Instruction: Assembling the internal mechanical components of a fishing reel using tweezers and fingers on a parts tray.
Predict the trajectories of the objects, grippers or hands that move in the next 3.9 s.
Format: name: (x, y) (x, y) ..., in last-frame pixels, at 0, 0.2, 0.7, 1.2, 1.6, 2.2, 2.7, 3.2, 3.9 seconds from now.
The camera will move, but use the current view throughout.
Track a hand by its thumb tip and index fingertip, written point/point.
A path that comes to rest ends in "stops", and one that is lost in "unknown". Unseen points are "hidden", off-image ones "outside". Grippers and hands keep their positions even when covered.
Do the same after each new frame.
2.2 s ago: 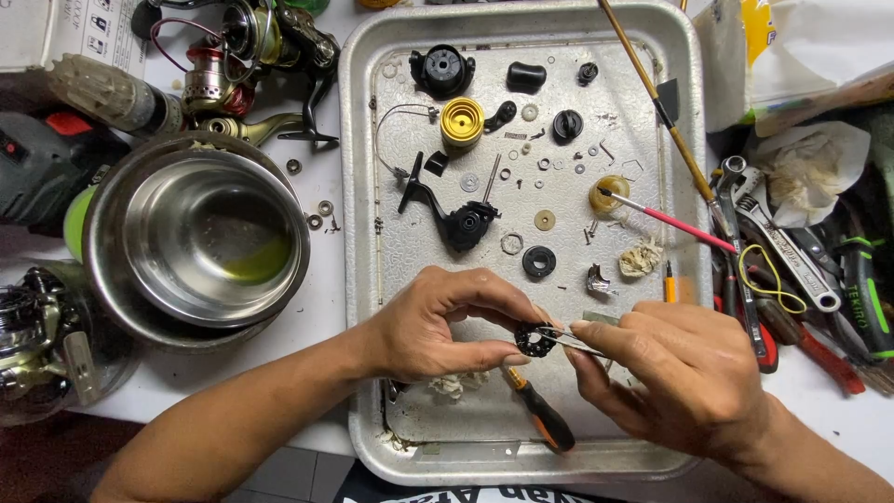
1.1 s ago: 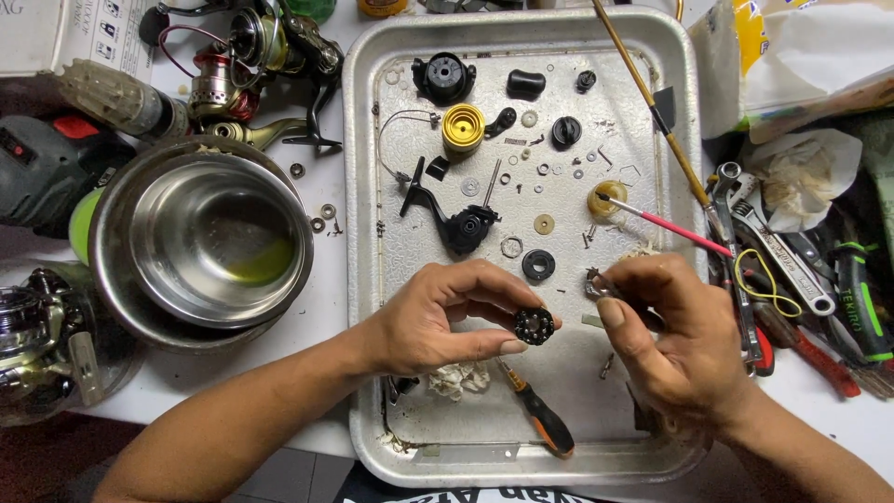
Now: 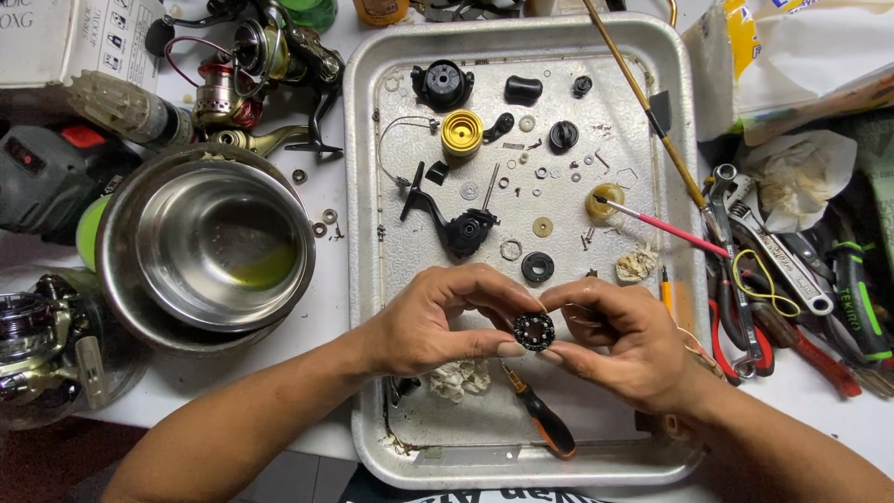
black roller clutch bearing: (534, 331) (532, 332) (530, 325) (530, 325) (531, 329) (532, 344) (532, 349) (536, 344) (528, 357)
left hand: (513, 352)/(534, 306) (517, 351)/(533, 299) (524, 359)/(533, 295) (524, 346)/(534, 299) (521, 348)/(529, 307) (517, 348)/(525, 329) (514, 349)/(524, 330) (513, 358)/(530, 319) (513, 341)/(527, 323)
right hand: (550, 350)/(539, 311) (549, 352)/(536, 313) (540, 347)/(527, 303) (542, 334)/(531, 292) (543, 337)/(528, 296) (543, 348)/(523, 310) (542, 352)/(522, 316) (544, 355)/(523, 318) (541, 361)/(519, 327)

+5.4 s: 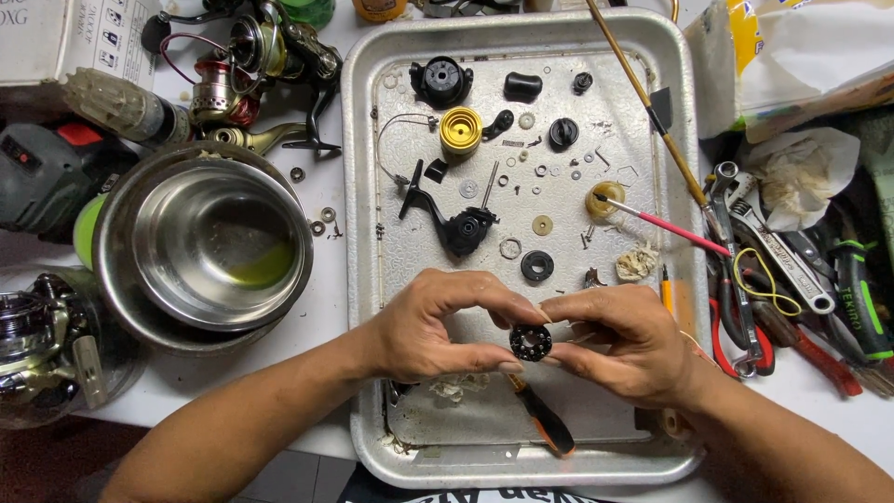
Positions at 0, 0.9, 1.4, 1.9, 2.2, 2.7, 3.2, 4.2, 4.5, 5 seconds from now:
left hand: (522, 368)/(541, 309) (520, 361)/(538, 310) (519, 361)/(534, 316) (516, 361)/(533, 314) (515, 361)/(536, 313) (523, 361)/(537, 312) (530, 358)/(544, 320) (521, 361)/(533, 297) (519, 361)/(536, 286) (505, 327)/(538, 255)
right hand: (541, 349)/(530, 312) (560, 331)/(535, 306) (552, 339)/(532, 313) (549, 361)/(536, 312) (546, 361)/(534, 309) (539, 358)/(529, 305) (542, 367)/(528, 311) (547, 355)/(540, 304) (543, 356)/(535, 312) (539, 358)/(535, 308)

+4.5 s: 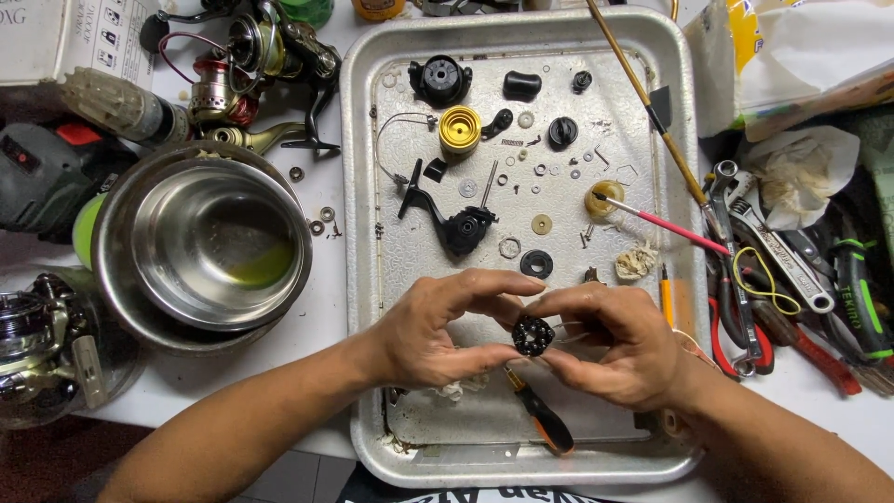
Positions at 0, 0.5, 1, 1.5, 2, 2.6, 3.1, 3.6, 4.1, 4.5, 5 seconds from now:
black roller clutch bearing: (531, 335) (528, 334) (528, 328) (527, 326) (509, 300) (478, 256) (488, 272) (506, 297) (510, 307) stops
metal tweezers: (576, 331) hidden hidden hidden hidden (518, 296) (530, 306) stops
left hand: (518, 361)/(535, 285) (504, 326)/(537, 254) (505, 312)/(542, 264) (507, 311)/(541, 265) (489, 286)/(524, 245) (458, 241)/(480, 207) (468, 259)/(498, 216) (484, 286)/(515, 231) (484, 296)/(520, 237) stops
right hand: (542, 355)/(534, 311) (538, 357)/(533, 307) (542, 350)/(538, 301) (540, 350)/(541, 301) (630, 278)/(586, 270) (521, 304)/(529, 296) (539, 289)/(551, 252) (529, 288)/(543, 248) stops

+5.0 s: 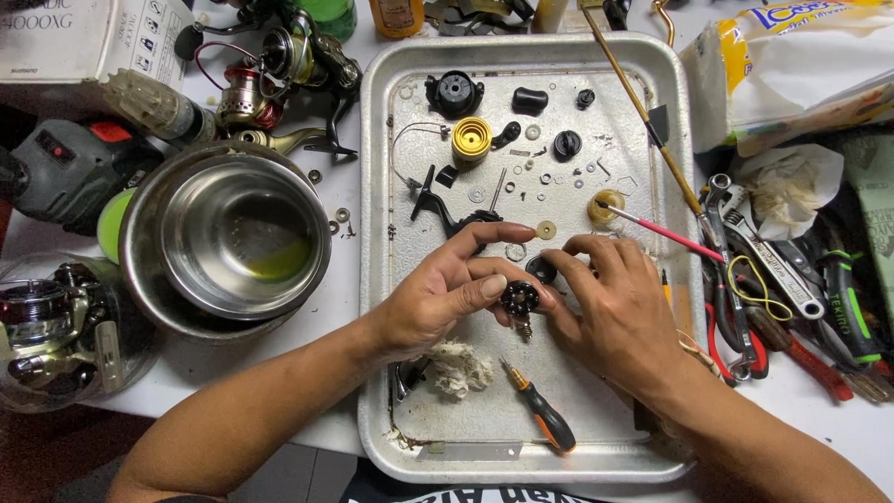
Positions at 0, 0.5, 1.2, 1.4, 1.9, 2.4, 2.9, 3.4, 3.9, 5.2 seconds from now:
black roller clutch bearing: (520, 298) (515, 298) (511, 299) (512, 299) (513, 298) (518, 296) (523, 298) (534, 313) (539, 315) (539, 337)
left hand: (501, 283)/(531, 236) (502, 279)/(531, 239) (503, 275)/(532, 248) (503, 275)/(533, 248) (502, 277)/(531, 244) (497, 287)/(530, 240) (501, 292)/(530, 241) (514, 305)/(541, 247) (524, 358)/(549, 257) (521, 330)/(547, 264)
right hand: (536, 288)/(549, 253) (542, 290)/(553, 240) (543, 291)/(549, 248) (542, 290)/(549, 250) (537, 302)/(547, 246) (538, 295)/(545, 245) (552, 323)/(564, 263) (528, 329)/(547, 283) (534, 333)/(549, 285) (540, 353)/(539, 309)

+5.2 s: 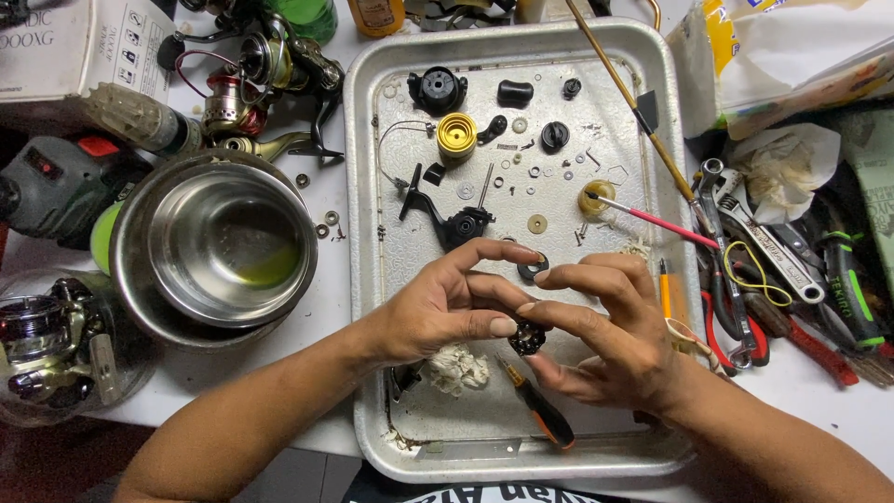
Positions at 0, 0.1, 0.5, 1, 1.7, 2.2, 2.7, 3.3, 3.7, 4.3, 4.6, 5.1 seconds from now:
black roller clutch bearing: (527, 335) (526, 335) (525, 330) (526, 329) (524, 333) (507, 277) (505, 278) (505, 280) (505, 281) (509, 292) (512, 301) (517, 306)
black ring-shaped clutch cover: (532, 268) (532, 268) (532, 268) (532, 268) (532, 268) (532, 268) (535, 263) (535, 266) (561, 287) (559, 302) (568, 309) (520, 328)
left hand: (508, 329)/(534, 260) (508, 326)/(536, 261) (504, 309)/(538, 261) (506, 316)/(539, 265) (502, 321)/(538, 264) (482, 275)/(506, 224) (479, 274)/(503, 224) (482, 273)/(504, 221) (481, 274)/(507, 225) (486, 283)/(513, 229) (490, 292)/(521, 240) (497, 300)/(530, 248)
right hand: (529, 351)/(526, 307) (528, 352)/(525, 309) (527, 344)/(526, 302) (530, 337)/(524, 300) (533, 346)/(528, 302) (563, 287)/(558, 240) (534, 287)/(530, 242) (532, 290)/(533, 249) (558, 305)/(578, 271) (559, 314)/(578, 289) (569, 325)/(591, 293) (529, 326)/(529, 322)

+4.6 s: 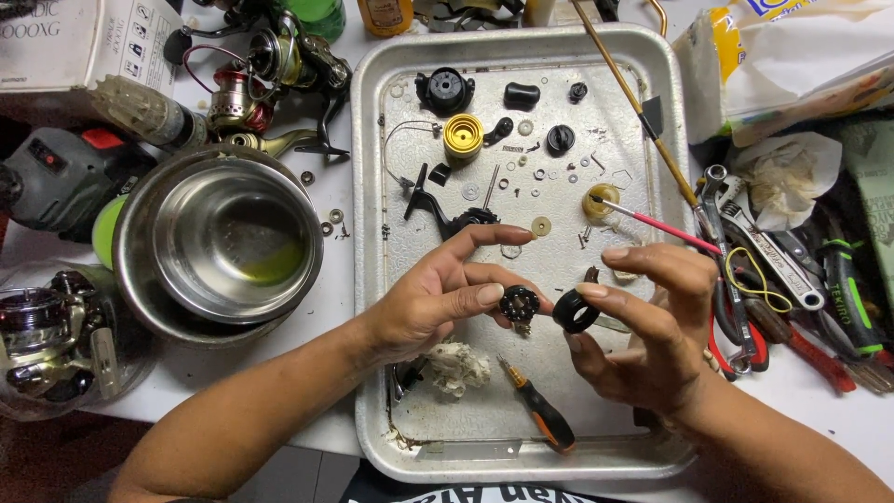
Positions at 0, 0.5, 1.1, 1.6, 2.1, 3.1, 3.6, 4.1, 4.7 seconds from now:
black ring-shaped clutch cover: (576, 310) (526, 329) (527, 326) (530, 323) (534, 317) (567, 306) (535, 321) (597, 283) (540, 326)
left hand: (498, 292)/(528, 241) (505, 300)/(536, 249) (510, 307)/(536, 274) (510, 310)/(531, 294) (509, 305)/(532, 290) (509, 300)/(532, 283) (510, 302)/(533, 284) stops
right hand: (576, 326)/(598, 295) (535, 327)/(537, 323) (532, 335)/(538, 314) (522, 326)/(537, 310) (531, 329)/(540, 299) (567, 327)/(586, 284) (530, 333)/(544, 309) (591, 308)/(622, 266) (540, 347)/(544, 311)

